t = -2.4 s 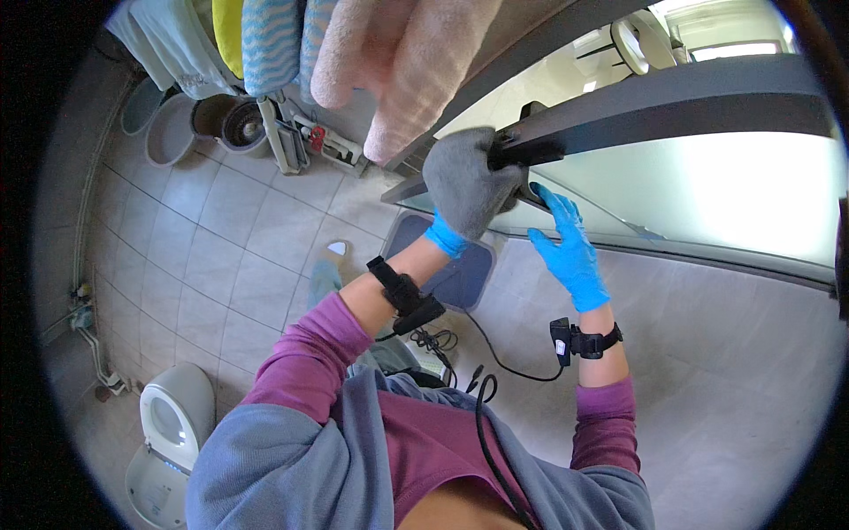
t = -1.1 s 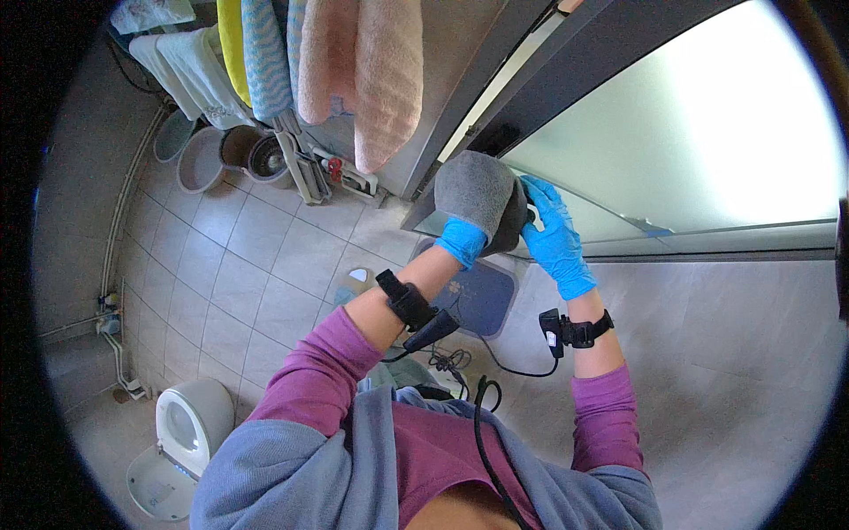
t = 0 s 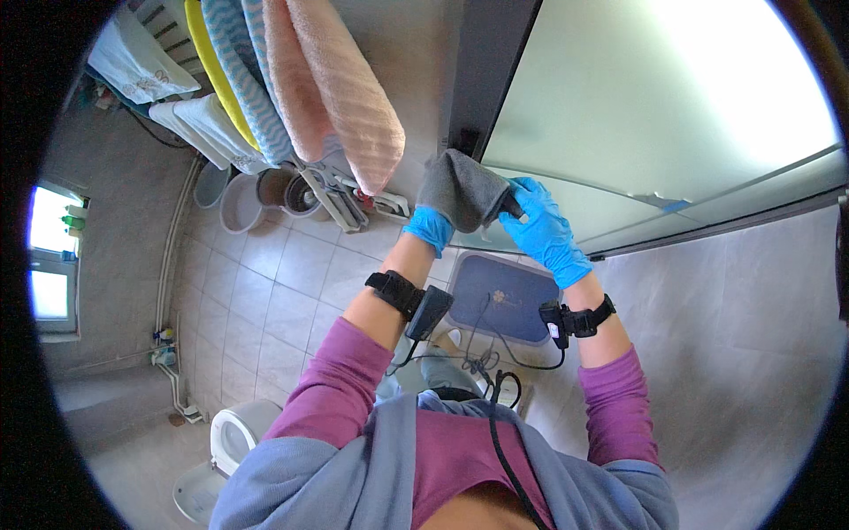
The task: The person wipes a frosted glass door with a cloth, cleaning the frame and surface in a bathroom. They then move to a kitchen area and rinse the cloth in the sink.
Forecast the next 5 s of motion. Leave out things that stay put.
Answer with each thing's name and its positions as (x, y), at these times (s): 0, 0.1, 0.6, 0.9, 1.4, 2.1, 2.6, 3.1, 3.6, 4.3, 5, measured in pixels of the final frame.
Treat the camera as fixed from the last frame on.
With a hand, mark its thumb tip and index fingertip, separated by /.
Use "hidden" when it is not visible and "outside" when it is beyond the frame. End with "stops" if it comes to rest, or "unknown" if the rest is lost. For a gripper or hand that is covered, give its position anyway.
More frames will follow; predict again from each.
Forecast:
gray cleaning cloth: (468, 189) (466, 193) (469, 257) (551, 218) (510, 122) (524, 143) (507, 185) (556, 232) (525, 213) (482, 266) (413, 256)
frosted glass door: (643, 139) (643, 141) (635, 146) (635, 146) (633, 142) (630, 142) (613, 146) (622, 145) (630, 146) (632, 160) (632, 160)
left hand: (473, 178)/(471, 169) (464, 172)/(471, 171) (494, 269)/(500, 249) (493, 226)/(498, 225) (469, 173)/(479, 182) (468, 182)/(479, 194) (467, 181)/(476, 195) (470, 176)/(478, 192) (470, 181)/(478, 197) (445, 248)/(443, 242) (398, 245)/(408, 240)
right hand: (504, 212)/(506, 181) (506, 214)/(507, 181) (511, 251)/(508, 221) (566, 211)/(568, 188) (509, 152)/(483, 128) (516, 168)/(486, 160) (486, 198)/(480, 185) (560, 233)/(557, 203) (527, 217)/(530, 184) (509, 255)/(502, 233) (421, 267)/(431, 257)

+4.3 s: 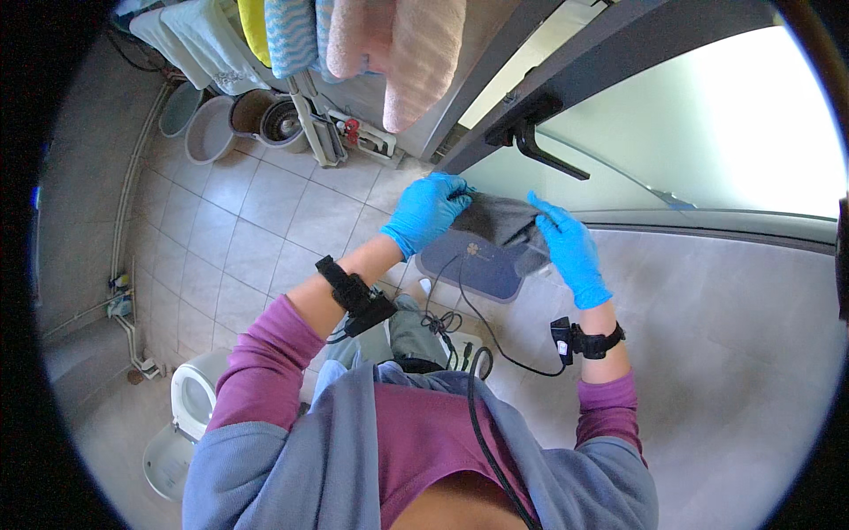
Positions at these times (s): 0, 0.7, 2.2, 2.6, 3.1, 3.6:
gray cleaning cloth: (507, 228) (433, 206) (423, 211) (415, 194) (493, 134) (455, 158)
frosted glass door: (657, 152) (657, 152) (657, 152) (657, 152) (657, 152) (665, 170)
left hand: (471, 203)/(467, 195) (418, 192)/(427, 188) (434, 224)/(437, 219) (446, 225)/(448, 219) (499, 142)/(507, 138) (479, 152)/(485, 132)
right hand: (538, 222)/(531, 197) (442, 220)/(452, 209) (452, 203)/(442, 193) (428, 231)/(417, 211) (539, 233)/(531, 209) (561, 170)/(568, 161)

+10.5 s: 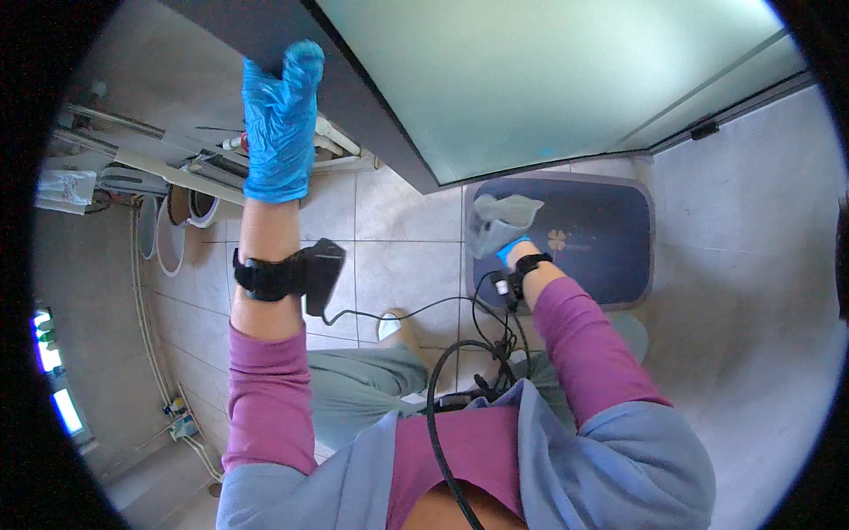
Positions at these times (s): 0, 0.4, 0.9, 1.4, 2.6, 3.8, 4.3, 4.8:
gray cleaning cloth: (501, 221) (451, 188) (511, 172) (609, 151) (586, 155) (713, 116) (655, 146) (682, 137)
frosted glass door: (531, 66) (498, 54) (485, 43) (497, 24) (518, 6) outside outside outside
left hand: (286, 41)/(296, 31) (255, 49)/(277, 75) (233, 69)/(255, 83) (209, 89)/(228, 76) (200, 83)/(221, 75) (200, 80)/(212, 68) (209, 77)/(217, 67) (203, 80)/(217, 68)
right hand: (468, 220)/(467, 216) (437, 190)/(442, 188) (484, 205)/(480, 190) (572, 147)/(566, 150) (599, 146)/(587, 139) (721, 112)/(717, 107) (647, 128)/(640, 126) (693, 134)/(696, 127)

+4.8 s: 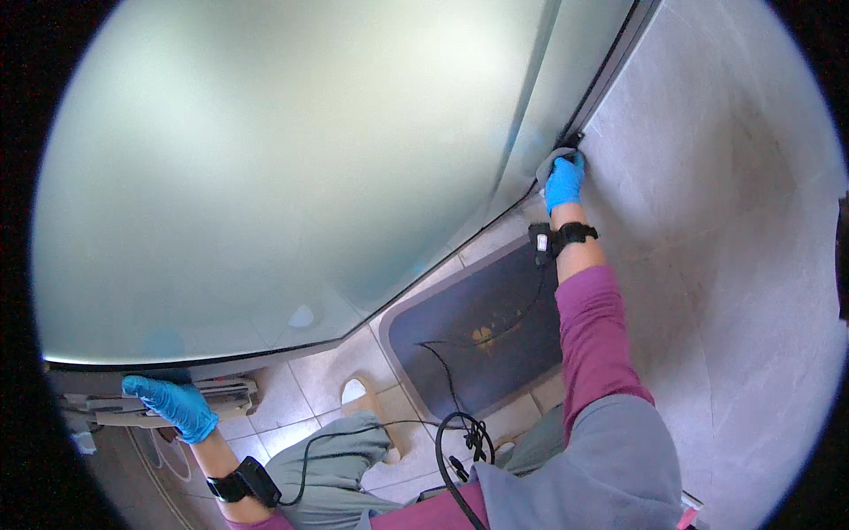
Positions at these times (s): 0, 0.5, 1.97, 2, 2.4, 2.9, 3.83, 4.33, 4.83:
gray cleaning cloth: (556, 162) (569, 144) (554, 166) (536, 185) (526, 139) (502, 106) (495, 90) (494, 76) (477, 64)
frosted glass door: (305, 152) (318, 159) (297, 166) (299, 157) (270, 86) hidden (117, 105) (227, 133) (299, 156)
left hand: (126, 384)/(129, 349) (120, 387)/(126, 351) (127, 388)/(129, 353) (129, 385)/(129, 355) (153, 345)/(167, 338) unknown
right hand: (565, 151)/(565, 140) (584, 135)/(583, 128) (535, 167)/(535, 164) (525, 177)/(520, 177) (492, 149)/(493, 142) (479, 111)/(487, 89) (468, 87)/(461, 98) (475, 74)/(485, 52) (435, 84)/(475, 53)

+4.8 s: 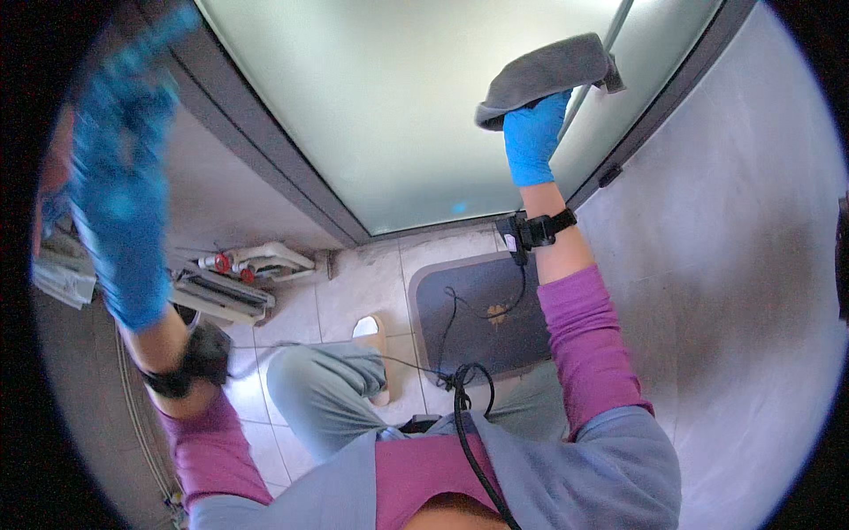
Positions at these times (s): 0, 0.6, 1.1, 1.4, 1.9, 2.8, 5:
gray cleaning cloth: (550, 77) (531, 182) (514, 196) (523, 181) hidden hidden hidden
right hand: (525, 81)/(551, 71) (536, 165)/(525, 168) (531, 177)/(520, 177) (526, 187)/(520, 179) (594, 87)/(580, 75) (684, 109)/(673, 97) (707, 95)/(684, 87)

